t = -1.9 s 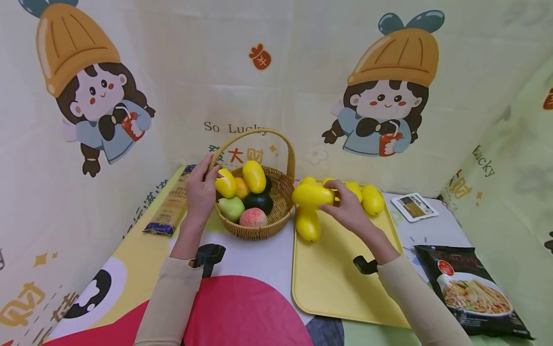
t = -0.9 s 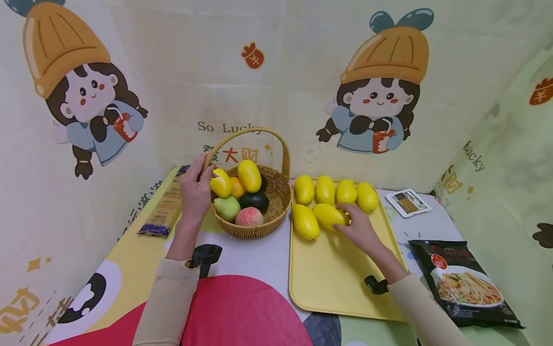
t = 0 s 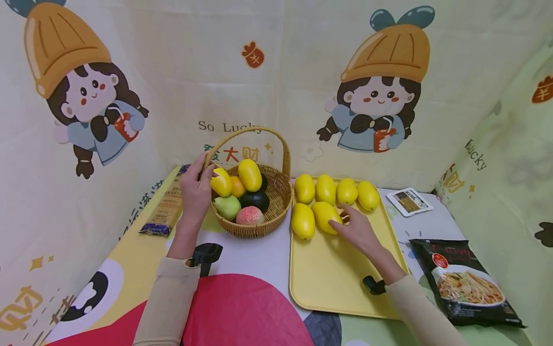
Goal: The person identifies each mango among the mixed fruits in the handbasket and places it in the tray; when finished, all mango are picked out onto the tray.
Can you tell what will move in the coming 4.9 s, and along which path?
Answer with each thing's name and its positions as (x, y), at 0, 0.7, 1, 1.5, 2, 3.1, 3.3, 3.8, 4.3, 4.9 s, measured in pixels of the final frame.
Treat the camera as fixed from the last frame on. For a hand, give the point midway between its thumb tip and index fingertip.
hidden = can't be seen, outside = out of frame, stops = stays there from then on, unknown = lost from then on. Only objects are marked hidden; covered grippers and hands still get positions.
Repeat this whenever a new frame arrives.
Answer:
yellow mango: (250, 175) (250, 175) (250, 175) (250, 175) (247, 173) (254, 176) (260, 179) (285, 185) (322, 191) (349, 204)
right hand: (334, 216) (310, 195) (291, 185) (260, 173) (246, 168) (255, 175) (260, 178) (286, 185) (324, 192) (351, 206)

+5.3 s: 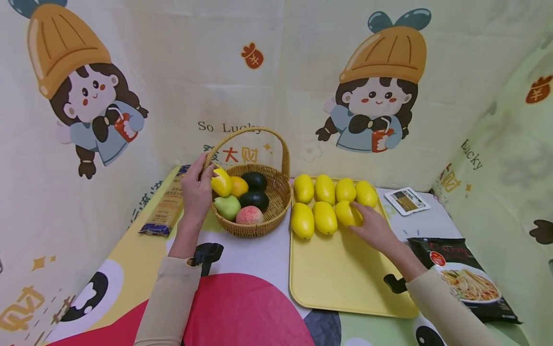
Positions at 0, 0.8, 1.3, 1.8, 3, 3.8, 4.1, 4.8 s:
right hand: (351, 216) (352, 218) (351, 212) (320, 207) (241, 188) (217, 182) (223, 180) (217, 182)

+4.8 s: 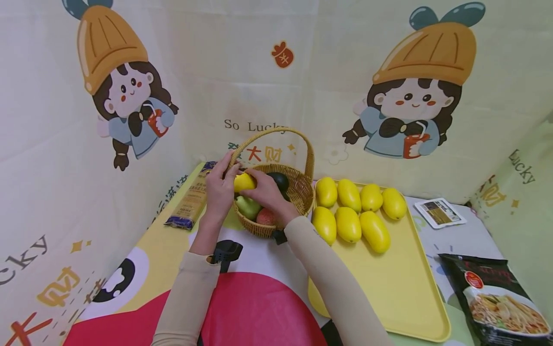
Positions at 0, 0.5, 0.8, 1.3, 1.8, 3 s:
yellow mango: (245, 182) (254, 181) (264, 186) (290, 190) (323, 195) (406, 229)
right hand: (240, 181) (258, 183) (270, 188) (296, 191) (329, 196) (413, 231)

